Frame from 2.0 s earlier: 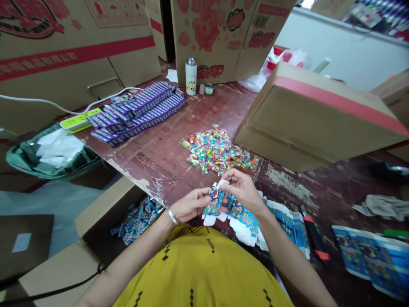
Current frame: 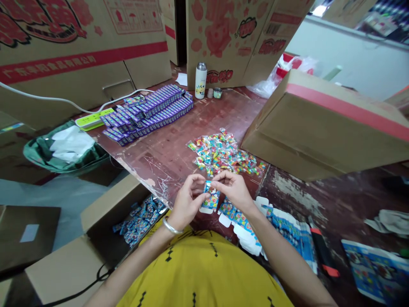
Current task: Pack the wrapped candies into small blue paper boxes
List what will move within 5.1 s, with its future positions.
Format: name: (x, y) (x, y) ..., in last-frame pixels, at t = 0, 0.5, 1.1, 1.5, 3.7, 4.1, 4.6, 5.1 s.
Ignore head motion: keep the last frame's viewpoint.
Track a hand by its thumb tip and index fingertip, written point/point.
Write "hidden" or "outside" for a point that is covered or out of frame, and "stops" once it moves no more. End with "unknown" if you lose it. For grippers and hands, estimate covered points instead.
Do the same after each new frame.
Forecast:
small blue paper box: (230, 211) (230, 211) (230, 211) (231, 214) (19, 222) hidden (288, 216) (212, 183)
left hand: (210, 195)/(205, 181) (210, 196)/(210, 182) (165, 201)/(168, 192) (193, 201)/(195, 200) (91, 192)/(100, 185) (189, 198)/(194, 177) (220, 195)/(227, 185) (202, 186)/(200, 183)
right hand: (213, 184)/(216, 183) (213, 191)/(212, 190) (234, 200)/(241, 192) (233, 201)/(237, 191) (140, 207)/(127, 188) (207, 195)/(204, 189) (241, 177)/(236, 185) (238, 181)/(239, 180)

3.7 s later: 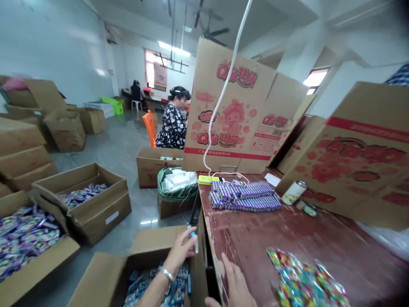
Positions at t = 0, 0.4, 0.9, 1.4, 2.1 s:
small blue paper box: (194, 240) hidden hidden outside outside
left hand: (199, 235)/(197, 229) outside outside outside outside
right hand: (216, 287)/(224, 256) outside outside outside outside

